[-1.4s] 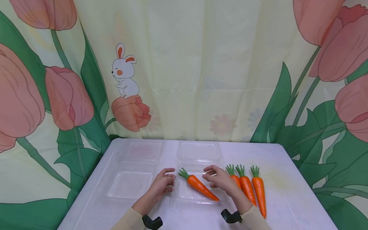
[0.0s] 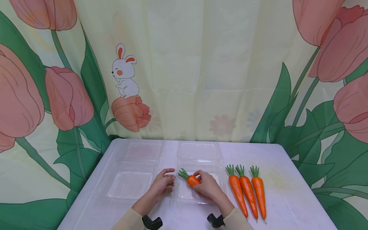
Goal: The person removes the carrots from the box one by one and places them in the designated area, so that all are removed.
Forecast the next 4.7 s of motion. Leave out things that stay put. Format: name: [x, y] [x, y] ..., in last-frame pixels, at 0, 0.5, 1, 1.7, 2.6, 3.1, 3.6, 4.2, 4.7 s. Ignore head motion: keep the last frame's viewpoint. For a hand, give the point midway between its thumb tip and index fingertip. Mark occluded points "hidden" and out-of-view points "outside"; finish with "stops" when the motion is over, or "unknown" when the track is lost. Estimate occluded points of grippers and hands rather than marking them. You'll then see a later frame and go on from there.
orange carrot with green top: [199, 186] [199, 186] [199, 185] [200, 181] [202, 178] [206, 177] [214, 177] [224, 178] [235, 181]
right hand: [195, 183] [195, 184] [195, 182] [196, 178] [201, 172] [206, 168] [215, 168] [226, 170] [237, 172]

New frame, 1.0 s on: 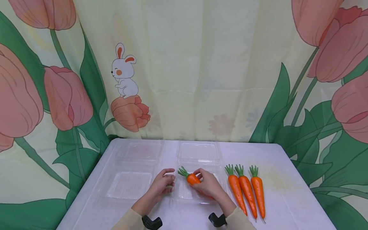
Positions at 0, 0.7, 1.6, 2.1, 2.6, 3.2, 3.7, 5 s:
orange carrot with green top: [198, 185] [200, 181] [202, 177] [205, 176] [213, 176] [223, 178] [234, 181] [259, 189]
right hand: [194, 182] [196, 178] [200, 172] [205, 168] [215, 168] [226, 170] [236, 171] [263, 177]

